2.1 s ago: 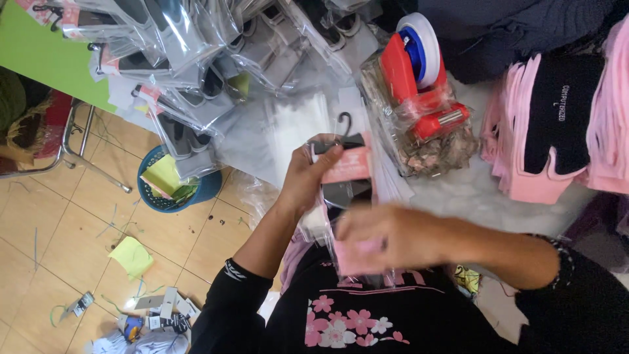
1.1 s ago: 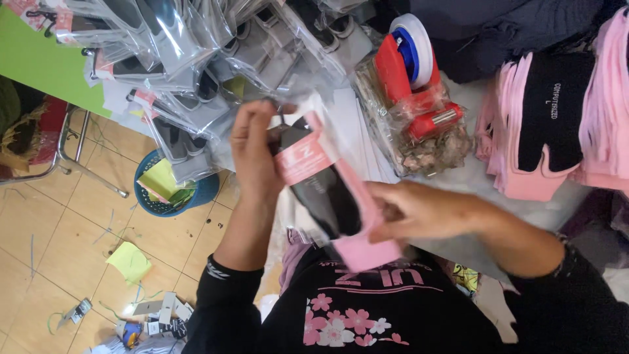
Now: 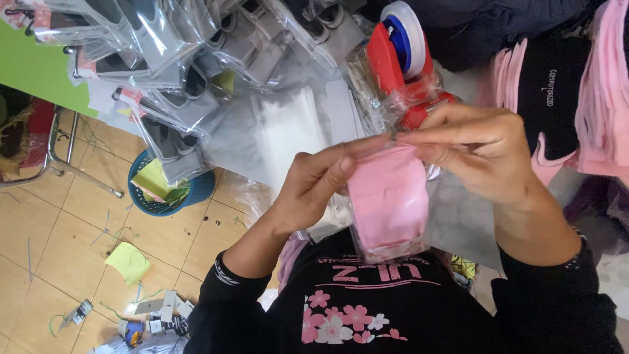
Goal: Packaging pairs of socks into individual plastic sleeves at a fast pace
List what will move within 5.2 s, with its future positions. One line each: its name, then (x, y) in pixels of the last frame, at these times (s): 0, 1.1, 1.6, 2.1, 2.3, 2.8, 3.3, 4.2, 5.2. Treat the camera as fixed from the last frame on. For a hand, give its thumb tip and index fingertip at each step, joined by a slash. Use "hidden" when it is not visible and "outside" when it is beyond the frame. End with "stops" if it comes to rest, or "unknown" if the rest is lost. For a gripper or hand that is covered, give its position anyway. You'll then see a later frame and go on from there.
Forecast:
pink and black sock pair with hook: (546, 100) (546, 100) (546, 100) (546, 100) (534, 102) (584, 117) (402, 178) (384, 190) (379, 175)
pink floral paper label band: hidden hidden hidden (341, 120) (342, 119) (324, 136) (388, 169) (386, 203) (365, 176)
left hand: (352, 164)/(378, 145) (367, 192)/(385, 179) (362, 151)/(327, 128) (352, 148)/(338, 137) (355, 151)/(331, 115) (328, 126)/(317, 114) (391, 181)/(385, 178) (379, 186)/(372, 197) (361, 169)/(354, 177)
right hand: (413, 153)/(400, 136) (410, 176)/(424, 121) unknown

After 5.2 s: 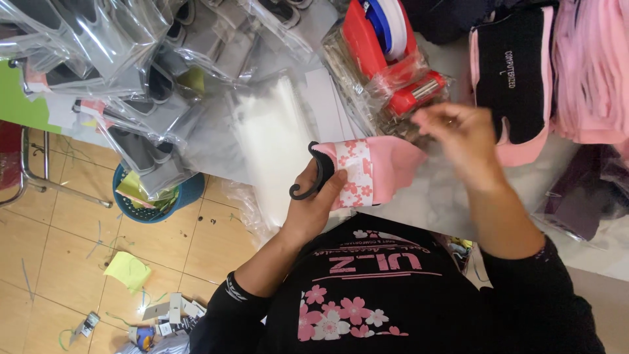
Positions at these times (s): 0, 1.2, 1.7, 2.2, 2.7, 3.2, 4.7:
pink and black sock pair with hook: (368, 170) (354, 168) (359, 174) (413, 204) (398, 196) (357, 203) (282, 137)
pink floral paper label band: (353, 173) (351, 154) (354, 165) (414, 203) (402, 193) (352, 197) hidden
clear plastic sleeve: hidden hidden (260, 186) (218, 126) (276, 115) (293, 114) (306, 224)
left hand: (347, 166)/(341, 175) (273, 184)/(251, 172) (242, 164)/(246, 166) (218, 123)/(228, 131) (258, 141)/(237, 99) (321, 166)/(277, 109) (318, 204)/(326, 145)
right hand: (422, 116)/(420, 116) (355, 153)/(360, 143) (365, 162)/(369, 136) (421, 191)/(444, 148) (410, 182)/(433, 145) (366, 188)/(388, 125) (339, 173)/(328, 185)

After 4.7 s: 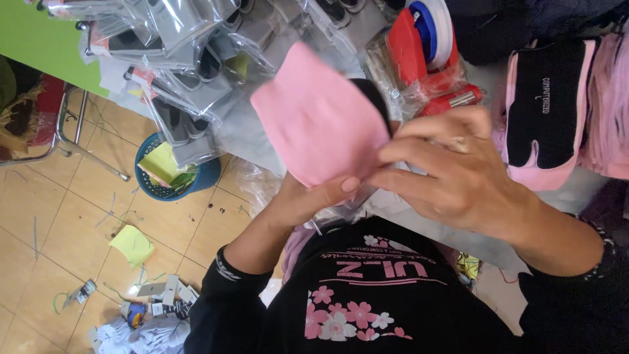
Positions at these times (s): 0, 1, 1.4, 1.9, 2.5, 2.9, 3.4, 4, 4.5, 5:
pink and black sock pair with hook: (322, 123) (348, 188) (351, 211) (357, 220) (351, 191) (356, 196) (353, 139) (374, 175) (373, 175) (368, 175)
pink floral paper label band: hidden (350, 132) (355, 187) (360, 197) (333, 158) (316, 140) (295, 120) (344, 156) (346, 156) (330, 151)
clear plastic sleeve: (334, 205) (348, 191) (351, 211) (357, 220) (351, 193) (361, 208) (371, 141) (381, 177) (377, 177) (375, 178)
left hand: (350, 186)/(363, 136) (303, 140)/(346, 140) (361, 146)/(351, 125) (354, 142)/(364, 130) (309, 104)/(316, 103) (297, 110)/(299, 111) (248, 105)/(256, 117) (307, 134)/(310, 138) (311, 135)/(314, 140) (286, 128)/(290, 130)
right hand: (375, 160)/(362, 171) (347, 274)/(360, 276) (377, 141)/(366, 120) (375, 157)/(388, 147) (383, 203)/(385, 183) (409, 246)/(404, 243) (462, 164)/(456, 152) (417, 191)/(419, 181) (412, 190)/(404, 185) (445, 202)/(435, 200)

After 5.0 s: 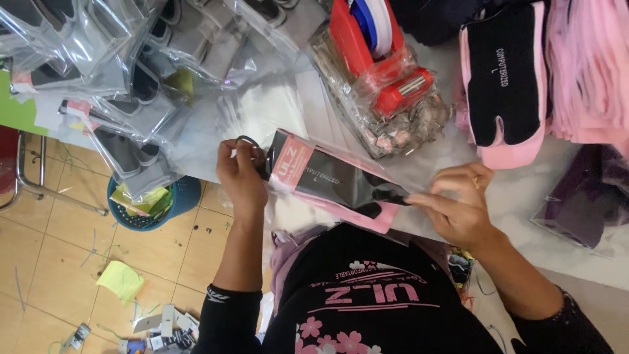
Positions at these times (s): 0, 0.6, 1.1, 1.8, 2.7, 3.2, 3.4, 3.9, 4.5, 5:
pink and black sock pair with hook: (334, 182) (363, 224) (386, 242) (363, 221) (532, 252) hidden hidden hidden hidden hidden
pink and black sock pair with hook: (504, 84) (504, 84) (504, 84) (504, 84) (504, 84) (504, 84) (504, 84) (486, 104) (481, 143) (471, 150)
pink floral paper label band: (291, 162) (303, 171) (394, 283) (384, 268) hidden hidden hidden hidden hidden hidden
clear plastic sleeve: (342, 184) (378, 241) (386, 242) (363, 221) (532, 252) hidden hidden hidden hidden hidden
white-backed paper label band: hidden hidden hidden hidden (313, 121) (313, 121) (313, 121) (313, 121) (313, 121) (311, 133)
left hand: (244, 144)/(249, 145) (277, 145)/(278, 132) (355, 218)/(373, 189) (316, 183)/(333, 184) (349, 181)/(343, 143) (335, 142)/(310, 131) (330, 146)/(309, 138) (332, 148)/(299, 133) (332, 138)/(294, 123) (329, 132)/(302, 111)
right hand: (414, 200)/(405, 199) (433, 273)/(443, 255) (405, 215)/(404, 188) (404, 83)/(409, 75) (453, 156)/(472, 147) unknown

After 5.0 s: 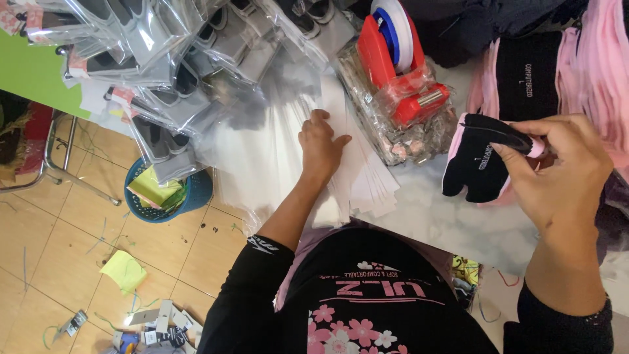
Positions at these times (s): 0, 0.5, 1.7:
pink and black sock pair with hook: (486, 159) (486, 161) (410, 195)
white-backed paper label band: (336, 133) (339, 137) (387, 195)
left hand: (349, 137)/(325, 115) (335, 130)/(326, 123) (382, 210)/(380, 197)
right hand: (498, 136)/(515, 124) (498, 140)/(516, 125) (387, 211)/(388, 212)

